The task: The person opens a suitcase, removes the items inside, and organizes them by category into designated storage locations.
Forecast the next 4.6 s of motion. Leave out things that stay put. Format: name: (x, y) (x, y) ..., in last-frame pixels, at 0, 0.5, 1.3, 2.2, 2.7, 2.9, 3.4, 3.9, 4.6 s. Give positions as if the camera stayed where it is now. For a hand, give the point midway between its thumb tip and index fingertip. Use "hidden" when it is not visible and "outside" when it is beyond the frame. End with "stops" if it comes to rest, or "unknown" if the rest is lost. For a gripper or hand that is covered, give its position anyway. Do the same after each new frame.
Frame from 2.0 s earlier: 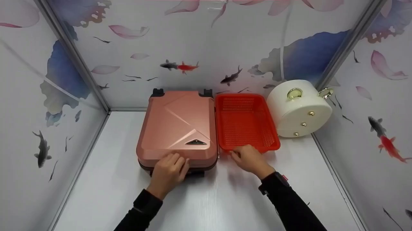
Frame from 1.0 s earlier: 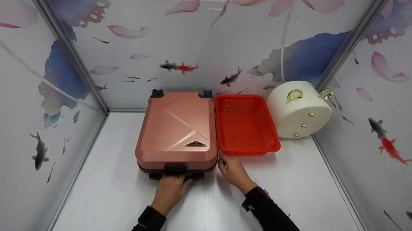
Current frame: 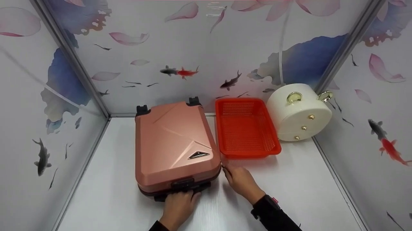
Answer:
left hand: (198, 198) (198, 198) (198, 198) (202, 192) (203, 190) (203, 191) (196, 195) (175, 201) (140, 191)
right hand: (226, 171) (225, 185) (209, 193) (212, 181) (201, 156) stops

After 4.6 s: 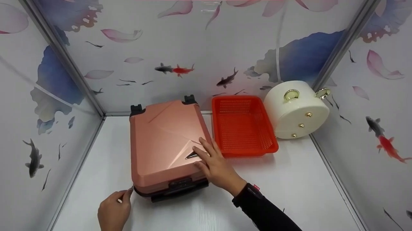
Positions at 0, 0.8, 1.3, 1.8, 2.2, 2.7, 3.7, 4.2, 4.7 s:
rose-gold hard-shell suitcase: (171, 147) (168, 147) (164, 149) (162, 148) (159, 148) (160, 147) (154, 140) stops
left hand: (135, 192) (161, 178) (140, 152) (149, 155) (147, 155) (134, 141) (142, 156) (182, 185) (189, 185)
right hand: (197, 155) (202, 154) (179, 172) (180, 168) (182, 163) (168, 177) (188, 151) stops

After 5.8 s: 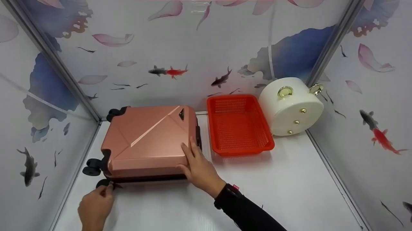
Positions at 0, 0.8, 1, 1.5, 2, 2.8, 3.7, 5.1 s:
left hand: (115, 188) (90, 165) (118, 154) (136, 162) (128, 145) (135, 145) (129, 153) (116, 152)
right hand: (183, 154) (184, 154) (183, 155) (194, 145) (180, 157) (173, 157) (169, 157) (191, 169)

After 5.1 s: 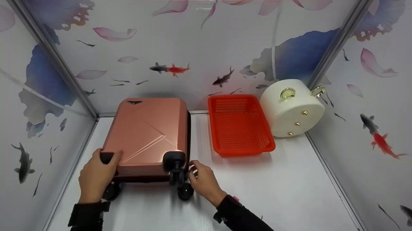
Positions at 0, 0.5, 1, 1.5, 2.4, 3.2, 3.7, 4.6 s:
right hand: (192, 168) (186, 183) (185, 187) (188, 182) (187, 190) (179, 194) (162, 196) (159, 173)

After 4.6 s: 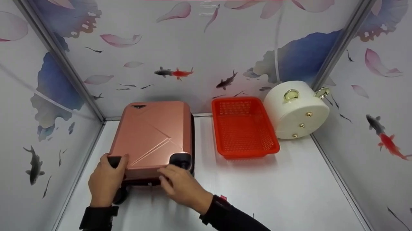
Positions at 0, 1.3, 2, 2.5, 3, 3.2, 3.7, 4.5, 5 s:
rose-gold hard-shell suitcase: (153, 143) (153, 143) (153, 143) (153, 143) (153, 143) (153, 143) (153, 143) (156, 141) (171, 137)
left hand: (122, 155) (154, 188) (151, 193) (128, 196) (113, 195) (113, 186) (100, 171) (138, 162) (153, 158)
right hand: (164, 175) (174, 157) (174, 158) (179, 157) (180, 158) (182, 157) (180, 155) (197, 152) (210, 150)

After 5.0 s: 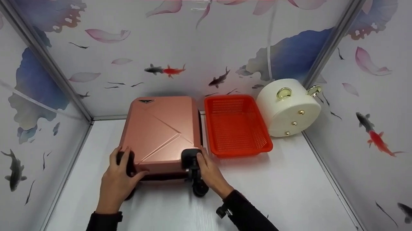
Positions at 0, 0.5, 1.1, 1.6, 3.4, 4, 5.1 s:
rose-gold hard-shell suitcase: (162, 137) (165, 137) (162, 134) (156, 132) (135, 144) (135, 145) (132, 156)
red plastic basket: (237, 125) (237, 125) (237, 125) (237, 125) (237, 125) (238, 127) (241, 150)
left hand: (144, 159) (148, 160) (151, 164) (142, 157) unknown
right hand: (203, 150) (206, 150) (205, 145) (204, 154) (213, 161) (229, 156) (228, 185)

